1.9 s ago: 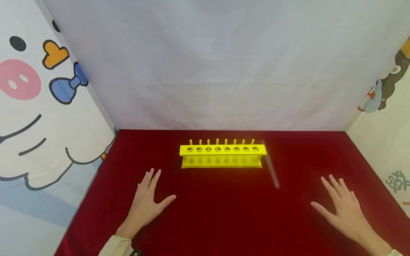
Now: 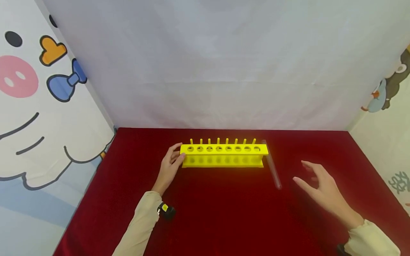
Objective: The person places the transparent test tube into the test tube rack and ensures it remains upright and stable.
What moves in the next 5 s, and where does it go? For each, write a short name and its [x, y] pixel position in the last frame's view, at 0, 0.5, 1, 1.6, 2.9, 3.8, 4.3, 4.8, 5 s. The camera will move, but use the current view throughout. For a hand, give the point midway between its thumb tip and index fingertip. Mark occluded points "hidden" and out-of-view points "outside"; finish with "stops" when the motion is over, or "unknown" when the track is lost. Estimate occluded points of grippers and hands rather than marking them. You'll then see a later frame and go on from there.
transparent test tube: [271, 164] [271, 164] [271, 164] [271, 164] [272, 164] [275, 164] [276, 161] stops
right hand: [290, 169] [285, 164] [280, 159] [275, 153] [262, 155] [265, 156] [267, 152] stops

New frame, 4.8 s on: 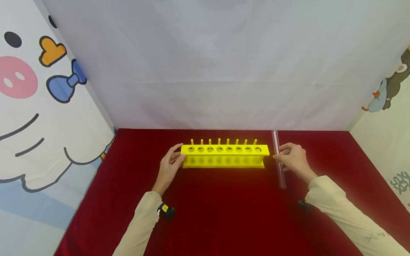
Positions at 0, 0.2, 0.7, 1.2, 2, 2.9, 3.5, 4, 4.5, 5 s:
transparent test tube: [279, 160] [279, 159] [280, 157] [281, 155] [280, 149] [281, 146] [282, 143] [282, 142] stops
right hand: [269, 151] [270, 150] [271, 148] [273, 146] [273, 142] [273, 138] [273, 137] [274, 136] stops

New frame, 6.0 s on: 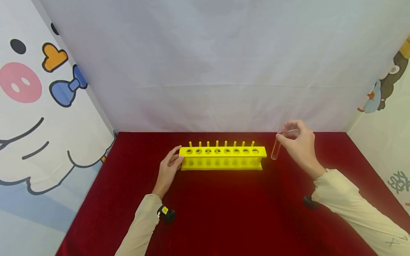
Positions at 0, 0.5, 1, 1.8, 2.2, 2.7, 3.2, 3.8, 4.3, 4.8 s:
transparent test tube: [281, 135] [280, 133] [279, 131] [275, 129] [274, 128] [271, 128] [267, 125] [266, 125] [263, 126] [263, 127]
right hand: [274, 130] [274, 129] [273, 127] [269, 124] [267, 124] [265, 123] [262, 121] [260, 121] [256, 123] [257, 124]

